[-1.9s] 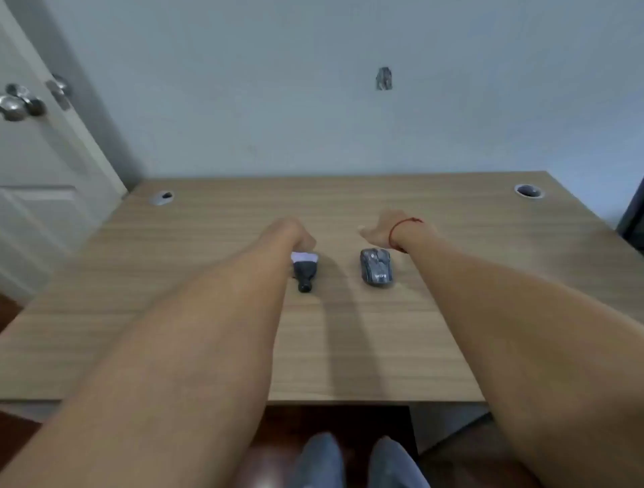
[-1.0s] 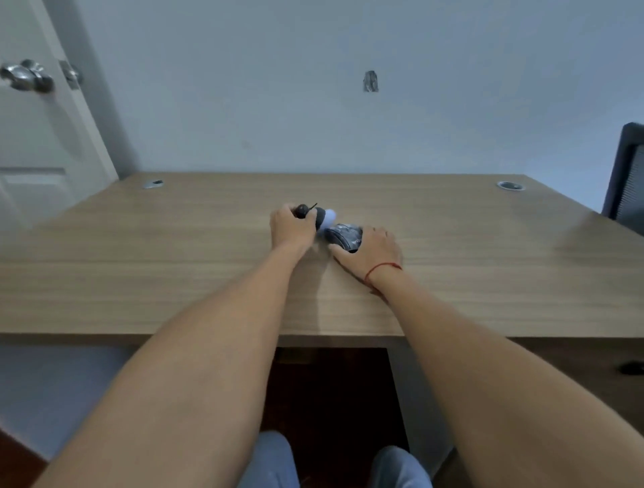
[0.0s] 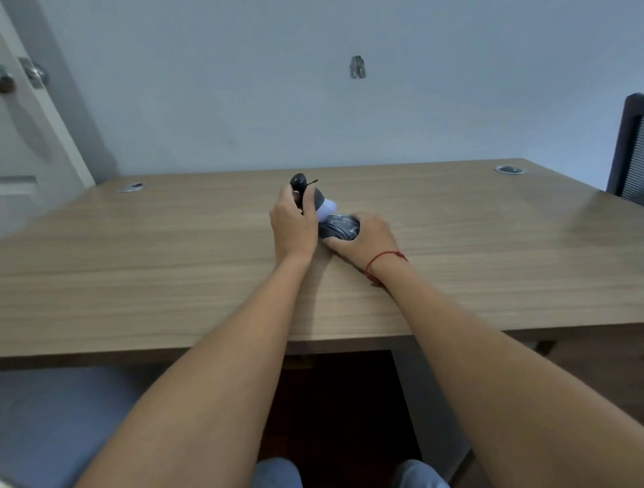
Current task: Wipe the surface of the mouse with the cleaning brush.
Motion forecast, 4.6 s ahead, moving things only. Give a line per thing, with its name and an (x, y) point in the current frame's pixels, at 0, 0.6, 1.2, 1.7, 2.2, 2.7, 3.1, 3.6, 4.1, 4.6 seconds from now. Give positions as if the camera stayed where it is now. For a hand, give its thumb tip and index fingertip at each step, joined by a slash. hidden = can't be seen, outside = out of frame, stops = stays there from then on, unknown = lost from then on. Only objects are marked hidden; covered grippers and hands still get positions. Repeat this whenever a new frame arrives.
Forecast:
black cleaning brush with white bristles: (316, 199) (305, 208) (308, 203) (320, 200) (322, 204) (305, 205) (299, 205) (302, 204) (319, 203) (316, 208)
left hand: (309, 185)/(305, 198) (311, 202)/(302, 203) (309, 192)/(303, 204) (318, 190)/(313, 203) (320, 195)/(312, 205) (307, 198)/(300, 206) (303, 196)/(294, 206) (302, 195)/(295, 205) (319, 193)/(312, 207) (317, 197)/(308, 210)
right hand: (326, 239)/(341, 235) (325, 237)/(342, 231) (328, 240)/(340, 228) (326, 238)/(342, 229) (327, 238)/(342, 232) (319, 236)/(343, 225) (327, 236)/(350, 214) (333, 241)/(345, 227) (328, 237)/(352, 225) (330, 236)/(342, 226)

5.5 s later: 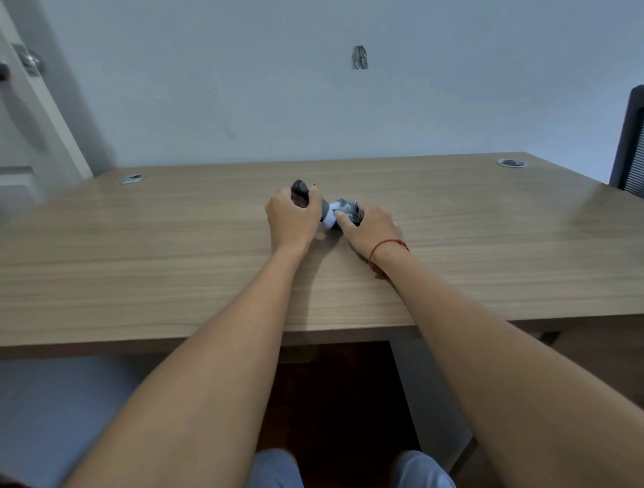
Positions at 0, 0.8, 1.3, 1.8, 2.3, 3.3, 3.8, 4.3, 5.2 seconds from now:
black cleaning brush with white bristles: (318, 205) (313, 205) (308, 205) (316, 207) (321, 194) (304, 196) (317, 194) (308, 199) (320, 195)
left hand: (311, 187)/(308, 205) (313, 188)/(308, 204) (308, 188)/(305, 205) (311, 188)/(308, 207) (321, 184)/(312, 193) (304, 187)/(297, 196) (314, 184)/(307, 194) (306, 188)/(300, 199) (323, 185)/(315, 196)
right hand: (338, 211)/(345, 218) (336, 214)/(344, 219) (336, 214)/(343, 224) (340, 213)/(345, 222) (322, 224)/(344, 223) (338, 225)/(354, 208) (339, 230)/(347, 204) (348, 235)/(372, 187) (325, 236)/(365, 199)

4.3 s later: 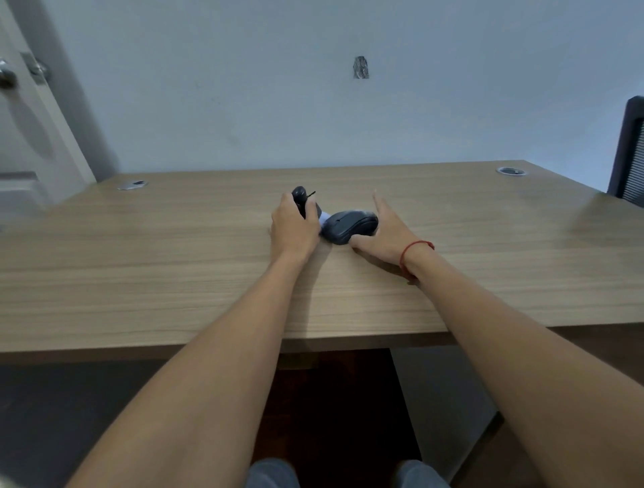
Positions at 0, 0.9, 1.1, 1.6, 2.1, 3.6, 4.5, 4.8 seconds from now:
black cleaning brush with white bristles: (310, 206) (322, 202) (320, 205) (315, 208) (316, 203) (318, 214) (321, 223) (310, 203)
left hand: (308, 195)/(302, 206) (325, 192)/(316, 204) (324, 196)/(316, 208) (317, 192)/(309, 210) (321, 195)/(312, 209) (310, 194)/(310, 214) (323, 210)/(310, 226) (306, 186)/(305, 207)
right hand: (349, 242)/(373, 194) (326, 242)/(366, 206) (329, 242)/(366, 205) (319, 237)/(352, 223) (327, 241)/(346, 229) (334, 240)/(341, 224) (350, 221)/(349, 232) (349, 222)/(355, 233)

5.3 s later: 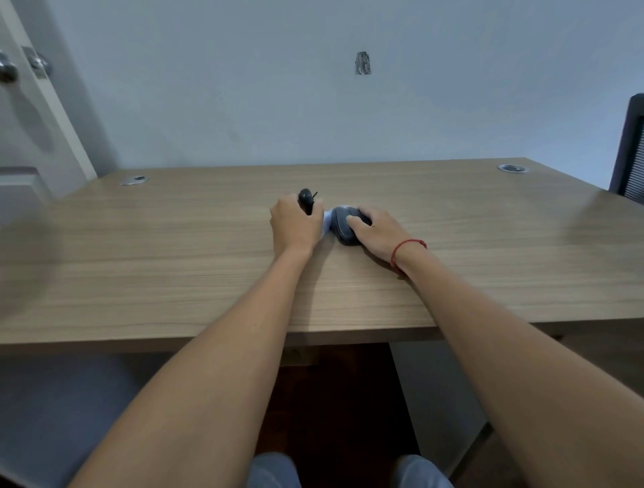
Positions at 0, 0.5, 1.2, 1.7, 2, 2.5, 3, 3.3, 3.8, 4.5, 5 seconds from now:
black cleaning brush with white bristles: (312, 207) (323, 197) (307, 200) (314, 192) (311, 196) (306, 197) (308, 201) (330, 200) (327, 203) (335, 199) (338, 200)
left hand: (317, 197)/(309, 214) (320, 180)/(311, 201) (312, 193)/(302, 206) (313, 182)/(307, 195) (313, 190)/(304, 200) (307, 185)/(301, 196) (310, 188)/(306, 202) (329, 183)/(319, 202) (333, 190)/(324, 208) (340, 185)/(332, 200) (347, 188)/(347, 191)
right hand: (349, 218)/(350, 230) (332, 234)/(348, 227) (337, 236)/(347, 220) (337, 237)/(345, 226) (339, 235)/(347, 225) (359, 233)/(352, 211) (333, 219)/(357, 220) (327, 230)/(357, 232) (331, 233)/(366, 207) (332, 234)/(365, 201) (335, 242)/(357, 206)

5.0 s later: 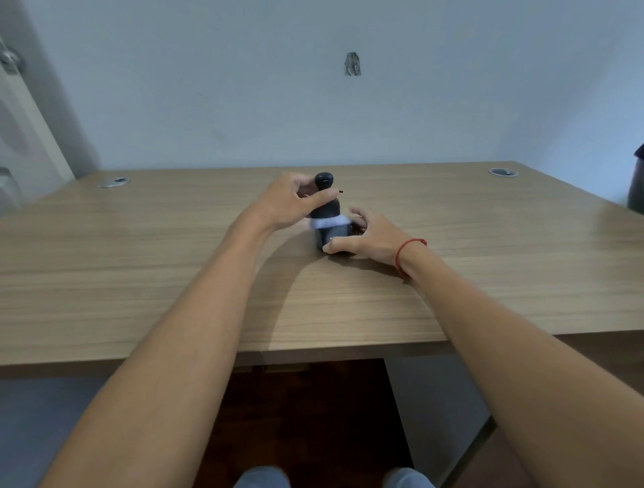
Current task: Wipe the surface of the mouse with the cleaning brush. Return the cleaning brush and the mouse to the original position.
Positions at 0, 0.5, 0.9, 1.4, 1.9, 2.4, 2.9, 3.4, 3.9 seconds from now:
black cleaning brush with white bristles: (326, 206) (329, 206) (338, 213) (327, 204) (324, 205) (325, 215) (319, 208) (313, 205) (296, 222)
left hand: (335, 194)/(335, 197) (343, 192)/(341, 198) (353, 198)/(354, 204) (336, 190)/(333, 198) (333, 195)/(323, 211) (335, 199)/(336, 209) (329, 192)/(326, 203) (321, 204)/(309, 219) (305, 233)/(302, 227)
right hand: (323, 250)/(346, 211) (324, 251)/(351, 204) (324, 249)/(339, 211) (323, 251)/(353, 206) (324, 249)/(351, 205) (324, 248)/(350, 206) (324, 248)/(351, 206) (323, 249)/(347, 207) (326, 237)/(338, 212)

